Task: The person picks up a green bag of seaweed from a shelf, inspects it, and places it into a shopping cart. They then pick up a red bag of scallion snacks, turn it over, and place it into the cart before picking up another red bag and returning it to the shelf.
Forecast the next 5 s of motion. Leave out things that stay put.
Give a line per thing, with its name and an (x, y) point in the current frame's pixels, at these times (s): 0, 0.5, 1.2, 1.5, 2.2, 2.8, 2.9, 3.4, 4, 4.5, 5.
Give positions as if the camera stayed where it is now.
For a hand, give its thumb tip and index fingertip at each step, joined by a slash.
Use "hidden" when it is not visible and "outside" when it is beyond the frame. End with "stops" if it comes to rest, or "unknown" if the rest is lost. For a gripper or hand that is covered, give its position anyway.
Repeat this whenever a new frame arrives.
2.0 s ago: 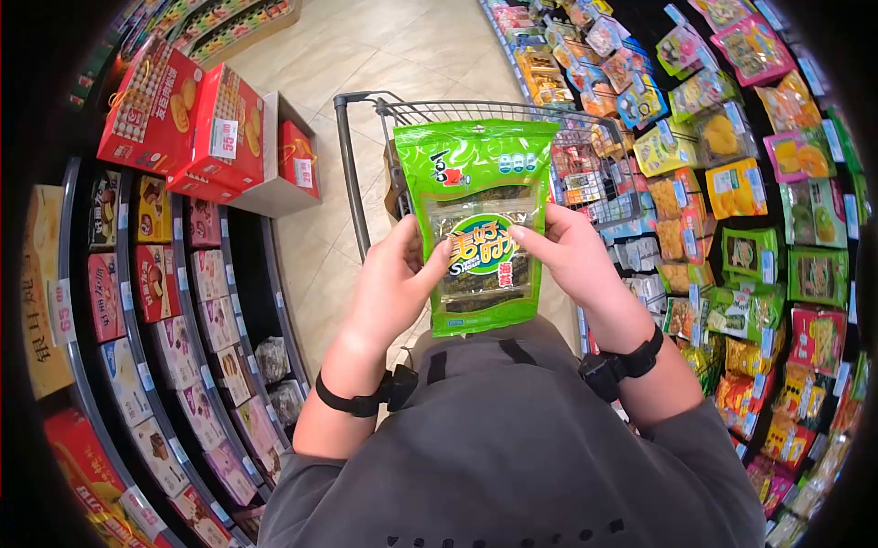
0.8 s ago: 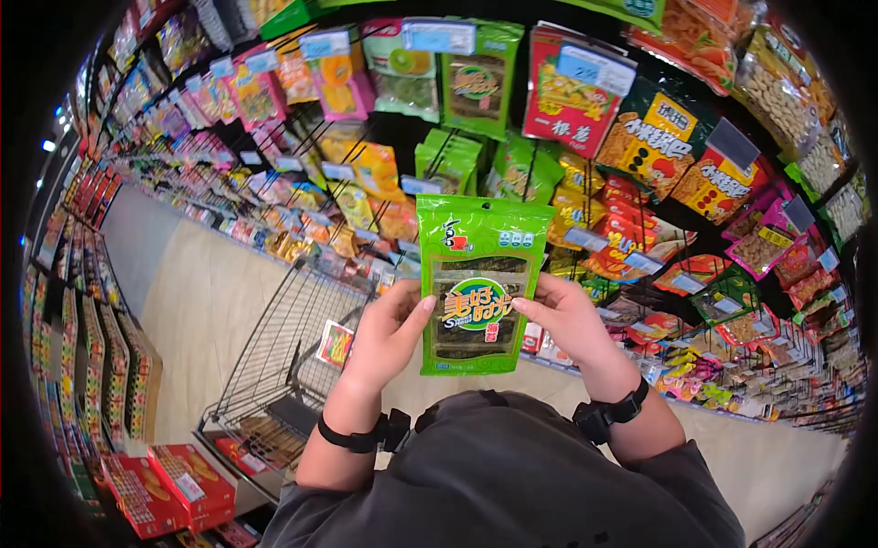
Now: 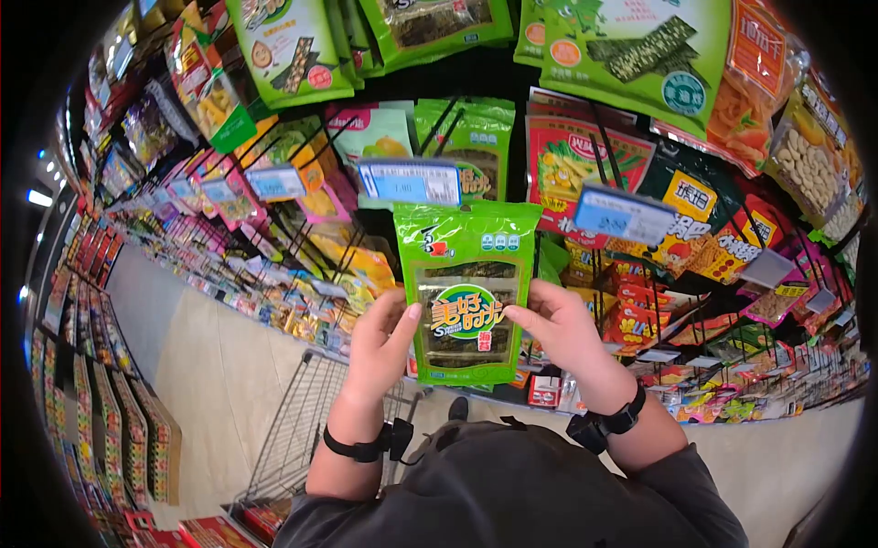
green seaweed bag: (466, 296) (437, 256) (438, 237) (450, 210) (466, 183) stops
left hand: (417, 310)/(419, 300) (390, 266)/(391, 254) (396, 249)/(395, 241) (409, 211)/(410, 209) (397, 213)/(401, 207) (369, 353)/(376, 344) (371, 389)/(377, 381) (314, 489)/(315, 478) outside outside (259, 534)/(260, 529)
right hand: (508, 315)/(504, 301) (475, 272)/(489, 259) (472, 257)/(488, 242) (482, 228)/(490, 219) (523, 248)/(527, 238) (576, 362)/(571, 352) (573, 380)/(567, 372) (530, 429)/(525, 422) (365, 512)/(362, 505) (302, 541)/(299, 535) (312, 506)/(312, 500)

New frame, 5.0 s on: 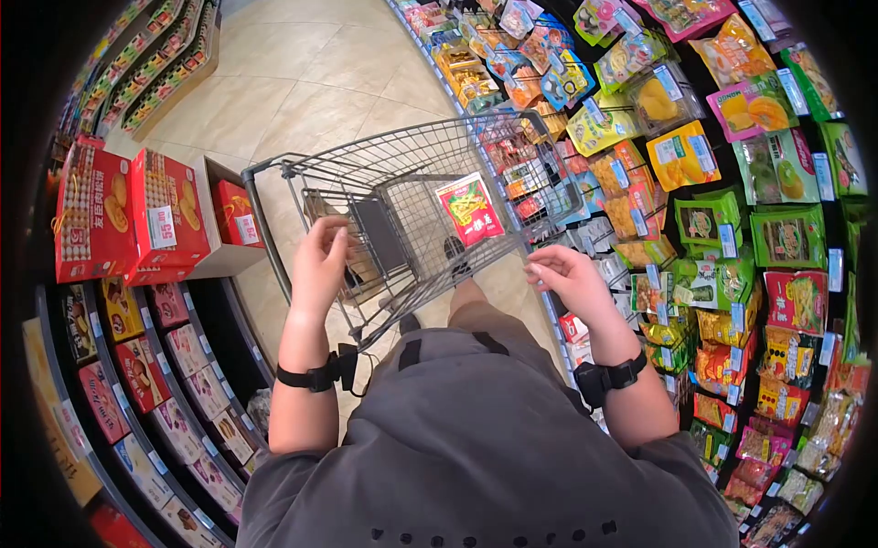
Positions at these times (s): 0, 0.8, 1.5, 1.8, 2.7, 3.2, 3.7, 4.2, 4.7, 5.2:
red scallion snack bag: (471, 210) (466, 211) (467, 221) (466, 221) (404, 204) (490, 205) (681, 291) (722, 359) (740, 347) (761, 320)
left hand: (344, 232)/(347, 225) (443, 229)/(443, 235) (464, 216)/(454, 219) (462, 217)/(452, 218) (391, 245)/(374, 217) (465, 307)/(434, 237) (702, 365)/(713, 318) (739, 388)/(745, 371) (766, 363)/(766, 355) (787, 320)/(785, 315)
right hand: (535, 267)/(529, 258) (494, 207)/(497, 211) (483, 217)/(496, 215) (479, 212)/(489, 215) (430, 232)/(418, 222) (532, 318)/(533, 269) (702, 382)/(706, 361) (731, 413)/(731, 402) (752, 399)/(750, 392) (776, 364)/(773, 364)

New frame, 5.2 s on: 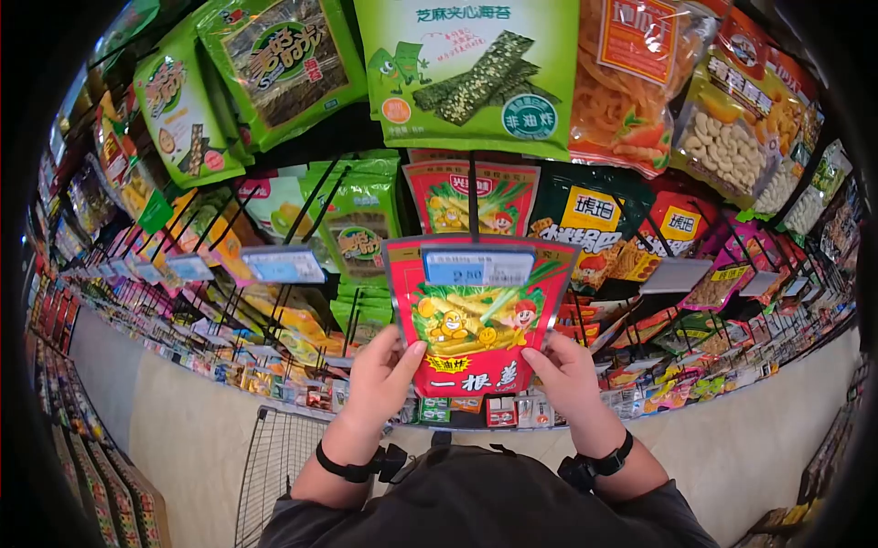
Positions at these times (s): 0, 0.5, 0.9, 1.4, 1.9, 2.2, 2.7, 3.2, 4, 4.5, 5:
red scallion snack bag: (475, 319) (473, 315) (465, 314) (465, 313) (466, 307) (459, 302) (455, 301) (457, 308) (455, 286) (459, 281) (458, 275)
left hand: (421, 344)/(420, 336) (416, 335)/(414, 322) (411, 333)/(408, 318) (412, 335)/(407, 322) (412, 317)/(409, 308) (412, 300)/(412, 287) (412, 290)/(408, 281) (409, 273)/(415, 263) (412, 252)/(420, 251) (413, 246)/(420, 247) (417, 247)/(420, 247)
right hand: (524, 351)/(524, 352) (518, 336)/(520, 327) (511, 337)/(510, 322) (513, 337)/(508, 324) (513, 328)/(510, 318) (510, 315)/(511, 308) (505, 307)/(509, 306) (510, 332)/(504, 320) (518, 272)/(514, 266) (517, 266)/(513, 261) (514, 265)/(511, 252)

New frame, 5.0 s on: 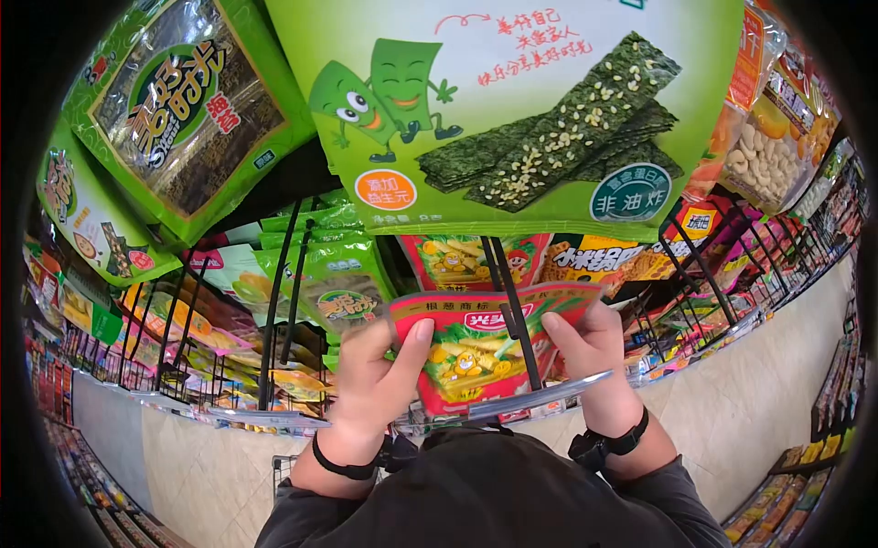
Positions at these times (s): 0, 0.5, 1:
red scallion snack bag: (483, 351) (480, 327) (474, 285)
left hand: (428, 328)/(429, 323) (444, 351)/(436, 329) (438, 337)/(429, 331)
right hand: (545, 323)/(538, 306) (525, 349)/(524, 334) (522, 338)/(522, 324)

